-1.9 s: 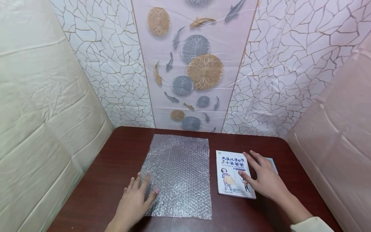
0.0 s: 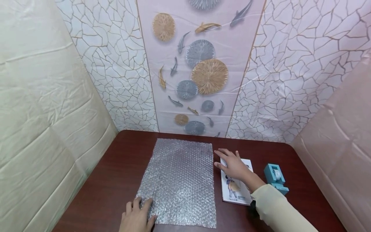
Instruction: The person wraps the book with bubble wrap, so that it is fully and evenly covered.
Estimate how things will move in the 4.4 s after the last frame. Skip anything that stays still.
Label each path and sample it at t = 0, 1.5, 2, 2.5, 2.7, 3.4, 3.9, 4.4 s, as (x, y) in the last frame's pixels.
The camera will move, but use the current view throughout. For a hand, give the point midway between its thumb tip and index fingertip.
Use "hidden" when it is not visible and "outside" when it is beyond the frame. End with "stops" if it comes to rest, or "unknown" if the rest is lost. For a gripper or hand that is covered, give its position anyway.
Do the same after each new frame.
bubble wrap sheet: (180, 180) (180, 180) (178, 180) (176, 180) (175, 180) (172, 181) (170, 182) (167, 184)
left hand: (159, 208) (158, 215) (155, 213) (152, 209) (150, 208) (145, 207) (140, 205) (136, 203)
right hand: (218, 156) (210, 159) (211, 164) (210, 166) (210, 164) (209, 167) (208, 170) (206, 174)

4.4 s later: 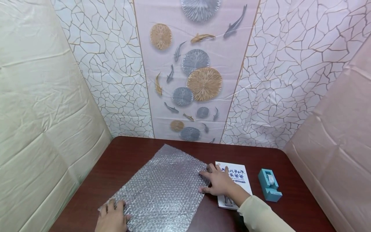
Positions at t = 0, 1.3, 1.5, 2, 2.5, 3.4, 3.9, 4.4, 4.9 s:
left hand: (131, 210) (127, 208) (126, 208) (125, 206) (124, 204) (143, 180) (155, 176) (167, 174) (183, 174)
right hand: (202, 180) (201, 186) (201, 188) (201, 190) (201, 191) (223, 180) (237, 187) (249, 190) (252, 191)

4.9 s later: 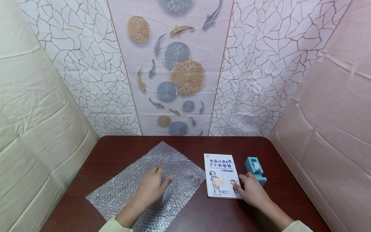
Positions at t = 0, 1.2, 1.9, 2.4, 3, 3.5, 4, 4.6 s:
left hand: (172, 169) (204, 183) (211, 188) (214, 191) (215, 184) (217, 180) (214, 176) (211, 177)
right hand: (239, 180) (238, 187) (239, 188) (239, 187) (239, 188) (239, 186) (242, 180) (240, 179)

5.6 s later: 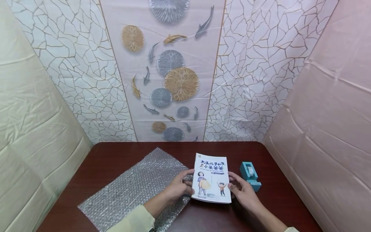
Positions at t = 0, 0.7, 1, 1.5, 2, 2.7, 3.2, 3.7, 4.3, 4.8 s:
white illustrated children's book: (211, 178) (204, 180) (201, 182) (194, 182) (189, 184) (181, 186) (174, 187) (168, 187) (162, 188) (157, 188)
left hand: (198, 181) (189, 183) (186, 184) (180, 185) (175, 186) (167, 187) (162, 186) (156, 186) (149, 188) (145, 189)
right hand: (230, 177) (223, 179) (220, 180) (214, 181) (208, 183) (201, 185) (195, 186) (188, 187) (181, 190) (177, 191)

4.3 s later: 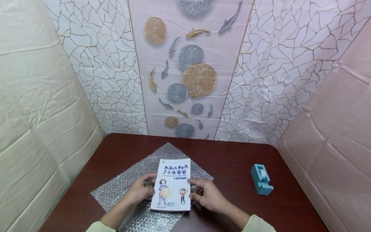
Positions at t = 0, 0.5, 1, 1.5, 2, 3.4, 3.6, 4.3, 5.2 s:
white illustrated children's book: (173, 184) (168, 184) (165, 183) (163, 184) stops
left hand: (160, 183) (156, 183) (152, 182) (150, 182) (149, 182) (149, 184) (149, 184) (151, 181) (153, 167)
right hand: (192, 187) (188, 188) (184, 187) (182, 188) (180, 188) (180, 193) stops

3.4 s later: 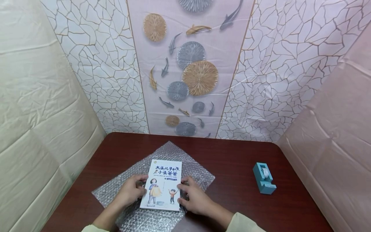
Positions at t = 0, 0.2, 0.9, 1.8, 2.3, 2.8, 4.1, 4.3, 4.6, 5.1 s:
left hand: (151, 183) (150, 183) (152, 180) (155, 167) (156, 160) (156, 160) (158, 157) (158, 156) (157, 154) (160, 156)

